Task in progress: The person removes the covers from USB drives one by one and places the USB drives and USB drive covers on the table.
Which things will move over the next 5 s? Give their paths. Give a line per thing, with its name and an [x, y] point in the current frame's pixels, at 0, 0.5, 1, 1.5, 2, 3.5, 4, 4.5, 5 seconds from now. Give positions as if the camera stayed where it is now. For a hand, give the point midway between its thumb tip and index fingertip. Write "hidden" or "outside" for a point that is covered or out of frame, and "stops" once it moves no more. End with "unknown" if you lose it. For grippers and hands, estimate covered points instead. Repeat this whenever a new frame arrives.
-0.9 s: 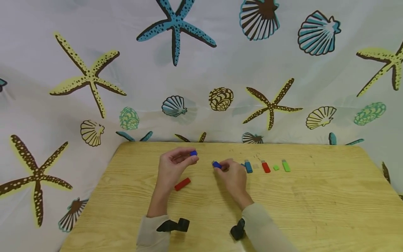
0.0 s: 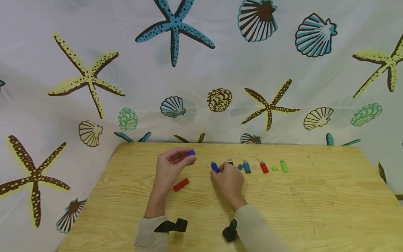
dark blue USB cover: [191, 153] [193, 155] [202, 164] [209, 170] stops
red USB drive: [183, 183] [183, 183] hidden hidden hidden [182, 184] [183, 186] [195, 179] [212, 178]
red USB cover: [176, 188] [176, 188] hidden hidden hidden [175, 189] [178, 187] [191, 179] [205, 182]
left hand: [184, 152] [185, 153] [192, 161] [199, 163] [198, 161] [155, 179] [157, 180] [172, 176] [193, 173]
right hand: [204, 166] [206, 166] [213, 169] [217, 174] [219, 176] [171, 179] [174, 181] [183, 173] [200, 169]

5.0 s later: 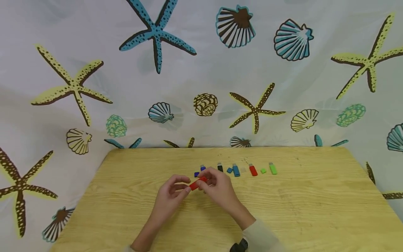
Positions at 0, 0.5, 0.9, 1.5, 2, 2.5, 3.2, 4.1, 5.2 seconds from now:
red USB drive: [200, 183] [216, 181] [230, 181] [238, 183] [239, 187] [238, 189] [238, 191] [237, 192] [280, 164]
red USB cover: [193, 186] [208, 181] [220, 181] [227, 181] [228, 187] [226, 188] [226, 190] [225, 191] [183, 165]
left hand: [181, 178] [199, 176] [210, 177] [216, 176] [216, 181] [216, 182] [215, 185] [212, 184] [176, 162]
right hand: [188, 174] [207, 173] [219, 175] [224, 179] [224, 182] [224, 184] [224, 187] [227, 186] [267, 164]

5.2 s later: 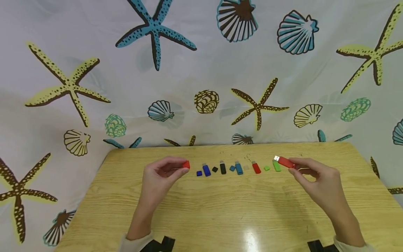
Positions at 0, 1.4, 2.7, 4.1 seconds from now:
red USB drive: [285, 162] [295, 162] stops
red USB cover: [186, 165] [200, 170] [261, 168] [287, 168]
left hand: [178, 162] [192, 165] [247, 164] [269, 160]
right hand: [271, 162] [277, 160] [276, 164] [293, 179]

